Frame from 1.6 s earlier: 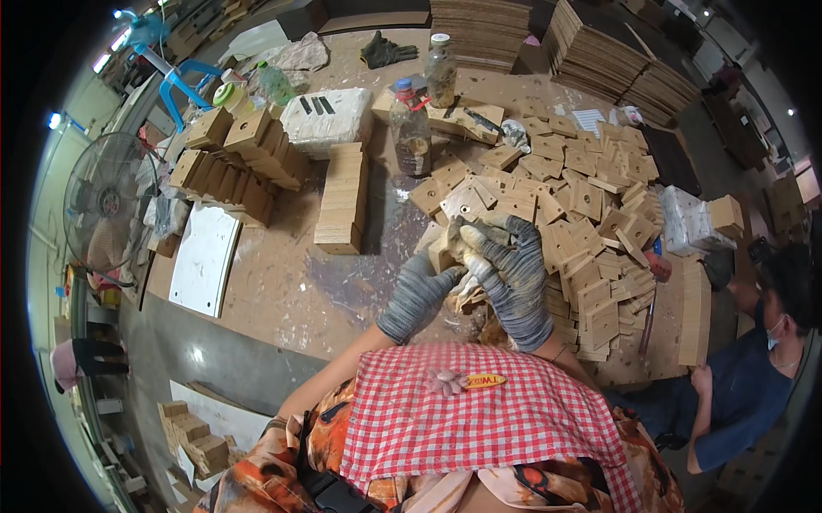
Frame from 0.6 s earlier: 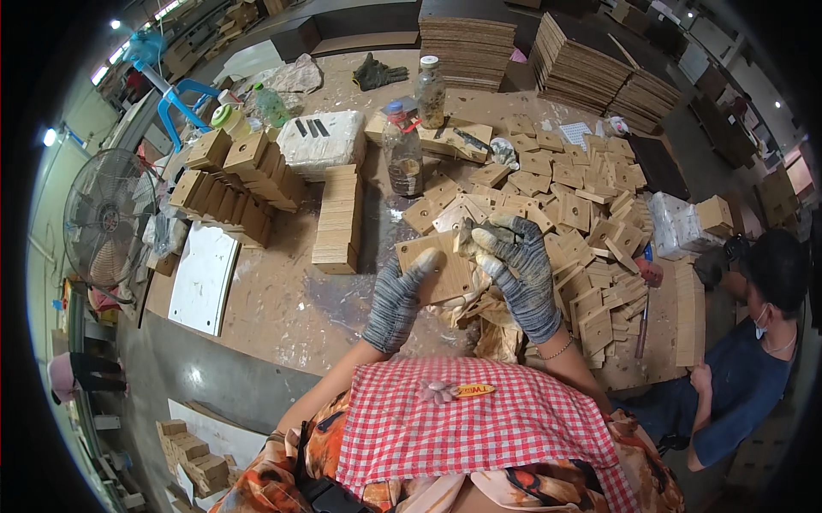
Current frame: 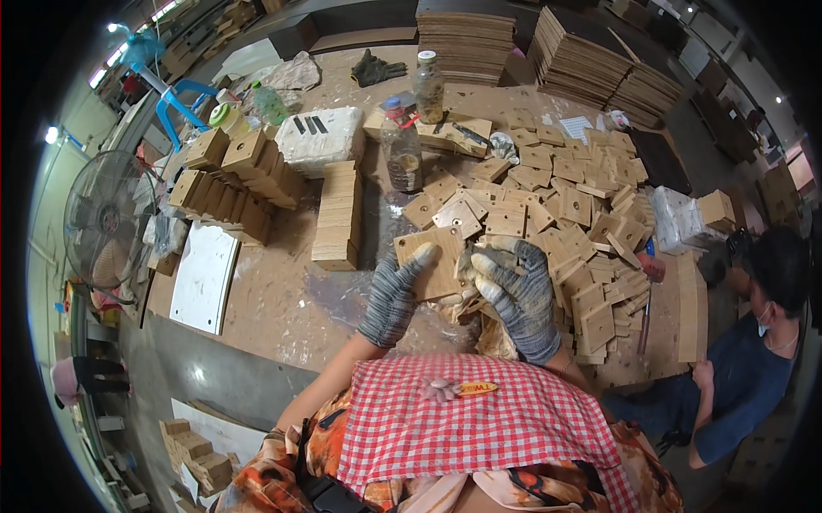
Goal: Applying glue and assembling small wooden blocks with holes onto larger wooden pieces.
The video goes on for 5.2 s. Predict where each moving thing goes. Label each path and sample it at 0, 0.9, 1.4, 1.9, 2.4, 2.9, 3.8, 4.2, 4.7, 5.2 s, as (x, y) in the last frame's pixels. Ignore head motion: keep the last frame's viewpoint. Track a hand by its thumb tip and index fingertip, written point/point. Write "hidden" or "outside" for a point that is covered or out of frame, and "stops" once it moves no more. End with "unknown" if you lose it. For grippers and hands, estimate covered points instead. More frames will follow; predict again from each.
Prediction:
small wooden block with holes: (430, 262) (423, 239) (427, 240) (436, 243) (441, 253) (446, 264) (413, 245) (364, 259) (405, 259) (429, 278)
worn piece of sandpaper: (467, 263) (452, 270) (466, 252) (492, 229) (496, 239) (487, 228) (481, 226) (405, 306) (422, 305) (422, 305)
stained cream rag: (465, 303) (465, 303) (465, 303) (465, 303) (465, 303) (465, 303) (465, 303) (465, 303) (457, 240) (439, 233)
left hand: (425, 252)/(429, 248) (414, 249)/(415, 250) (415, 254)/(422, 250) (425, 262)/(428, 257) (420, 255)/(433, 251) (430, 266)/(435, 260) (393, 251)/(397, 240) (353, 263)/(353, 256) (399, 274)/(388, 251) (437, 289)/(430, 269)
right hand: (485, 287)/(480, 262) (457, 298)/(454, 272) (470, 283)/(470, 256) (500, 252)/(505, 225) (510, 252)/(499, 231) (496, 252)/(495, 223) (486, 245)/(487, 227) (412, 314)/(405, 284) (473, 248)/(472, 233) (443, 243)/(440, 228)

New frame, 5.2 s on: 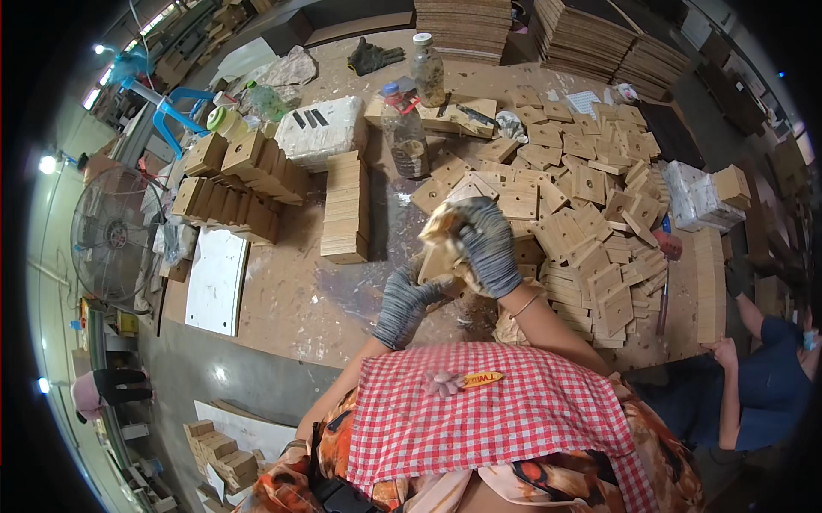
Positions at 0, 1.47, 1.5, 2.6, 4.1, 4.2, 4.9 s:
small wooden block with holes: (441, 267) (433, 262) (433, 262) (427, 234) (444, 229) (444, 230) (452, 252)
stained cream rag: (444, 223) (449, 239) (449, 240) (469, 257) (471, 241) (461, 253) (477, 235)
left hand: (449, 278)/(442, 258) (442, 273)/(435, 252) (442, 273)/(435, 253) (405, 227)/(411, 219) (437, 248)/(431, 230) (437, 249)/(429, 231) (451, 269)/(443, 252)
right hand: (453, 230)/(449, 215) (455, 251)/(455, 227) (450, 255)/(450, 233) (464, 281)/(464, 269) (478, 265)/(478, 251) (466, 275)/(466, 258) (474, 237)/(478, 233)

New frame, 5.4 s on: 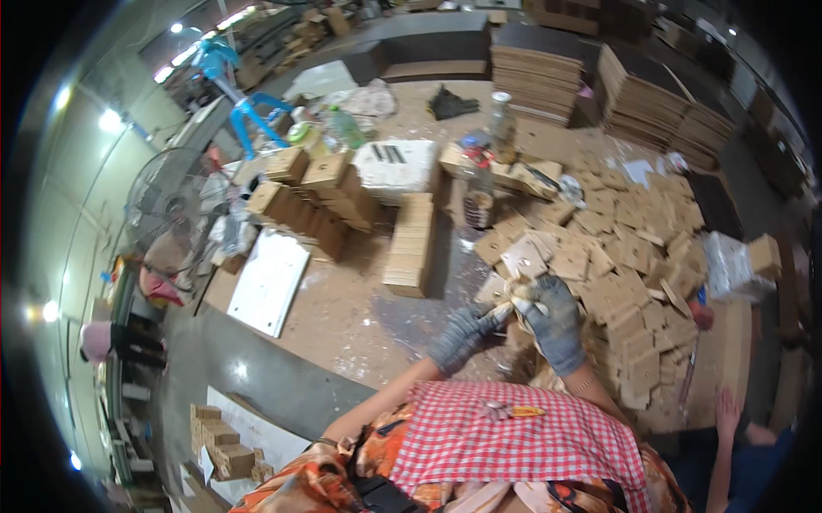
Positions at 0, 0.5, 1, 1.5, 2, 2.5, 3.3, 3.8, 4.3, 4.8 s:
small wooden block with holes: (501, 312) (494, 286) (454, 289) (458, 310) (463, 315) (459, 317) (507, 300) (498, 294) (510, 295) (521, 311)
worn piece of sandpaper: (483, 342) (483, 342) (483, 342) (481, 346) (484, 332) (487, 319) (559, 305) (554, 308) (569, 307) (568, 315)
stained cream rag: (516, 295) (487, 314) (536, 304) (552, 306) stops
left hand: (504, 309)/(509, 314) (481, 310)/(483, 302) (444, 290)/(448, 284) (453, 318)/(455, 308) (450, 312)/(452, 306) (443, 322)/(446, 311) (507, 315)/(477, 261) (513, 332)/(479, 257) (513, 312)/(502, 268) (509, 291)/(526, 304)
right hand: (521, 302)/(519, 292) (503, 331)/(504, 322) (522, 328)/(525, 308) (480, 357)/(482, 333) (466, 341)/(472, 325) (475, 319)/(470, 314) (578, 298)/(544, 298) (565, 306)/(542, 299) (577, 305)/(554, 298) (580, 315)/(555, 311)

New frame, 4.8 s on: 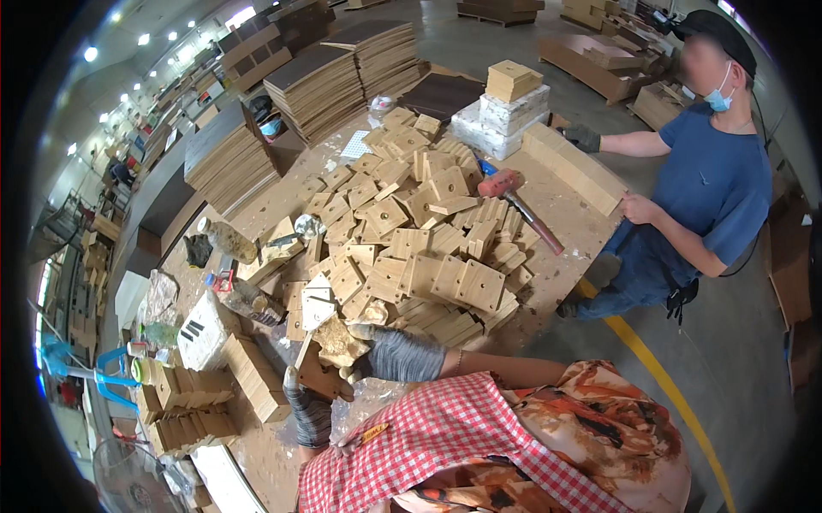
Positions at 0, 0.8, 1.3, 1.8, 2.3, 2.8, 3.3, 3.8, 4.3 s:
worn piece of sandpaper: (338, 341) (335, 344) (343, 333) (344, 340) (313, 359) (307, 375) (305, 371) (308, 349) (327, 339)
left hand: (290, 369)/(323, 356) (312, 377)/(314, 363) (310, 379)/(314, 366) (322, 386)/(322, 371) (353, 378)/(341, 368) (338, 377)/(315, 358) (327, 375)/(309, 360) (333, 375)/(335, 366) (325, 385)/(334, 373)
right hand: (355, 326)/(339, 342) (352, 329)/(327, 340) (368, 311)/(335, 331) (371, 314)/(337, 335) (339, 384)/(317, 365) (333, 392)/(310, 378) (336, 390)/(315, 377) (330, 359)/(311, 341) (346, 333)/(332, 310)

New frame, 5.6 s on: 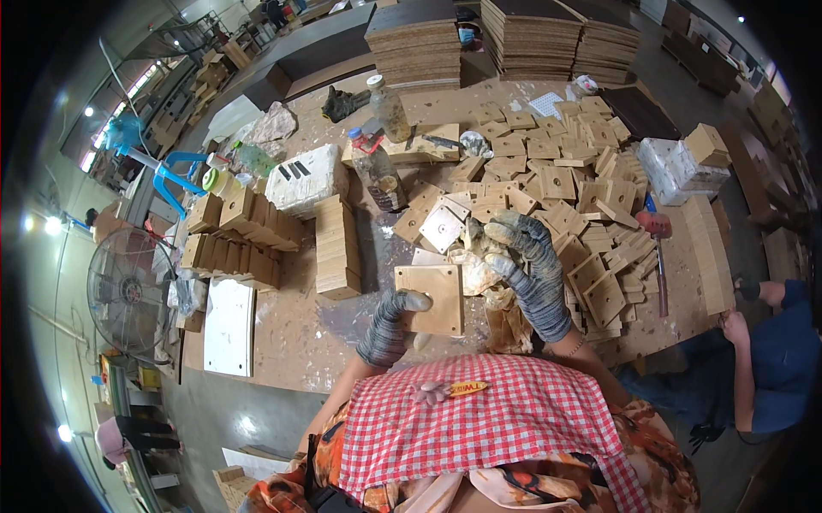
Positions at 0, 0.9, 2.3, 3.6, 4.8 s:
small wooden block with holes: (429, 300) (429, 303) (404, 315) (427, 252) (425, 259)
worn piece of sandpaper: (478, 239) (465, 259) (486, 247) (497, 236) (477, 242)
left hand: (417, 299)/(432, 292) (415, 302)/(433, 299) (380, 305)/(404, 290) (430, 272)/(428, 258) (409, 266)/(416, 255)
right hand: (494, 262)/(493, 232) (482, 287)/(471, 257) (500, 273)/(500, 241) (515, 251)/(506, 231) (484, 267)/(483, 244)

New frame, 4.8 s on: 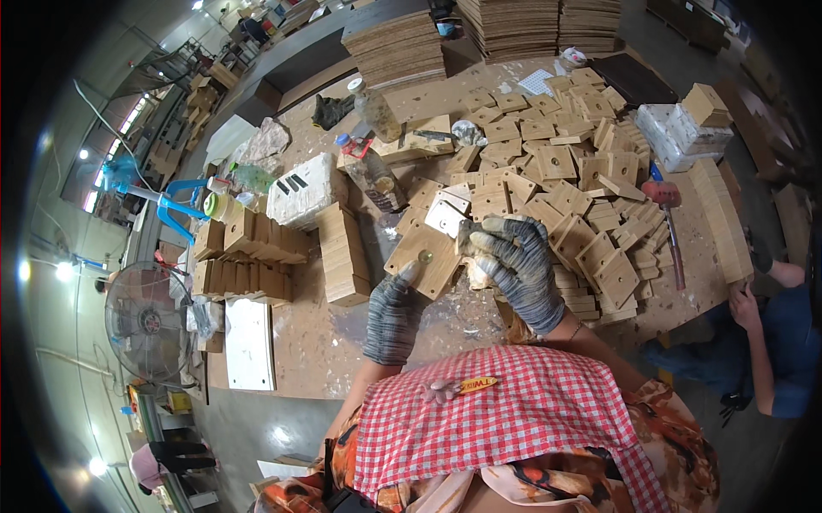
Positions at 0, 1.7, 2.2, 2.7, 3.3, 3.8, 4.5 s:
small wooden block with holes: (425, 259) (402, 259) (406, 261) (409, 263) (412, 265) (417, 261) (418, 271)
worn piece of sandpaper: (470, 239) (461, 318) stops
stained cream rag: (479, 272) (479, 272) (479, 272) (479, 257) (475, 258) (444, 231) (424, 256)
left hand: (409, 269)/(417, 255) (391, 270)/(397, 259) unknown
right hand: (484, 262)/(480, 238) (758, 121)/(781, 118) (728, 143)/(760, 124) (491, 276)/(499, 244) (482, 275)/(492, 248) (456, 270)/(460, 232) (457, 275)/(458, 253)

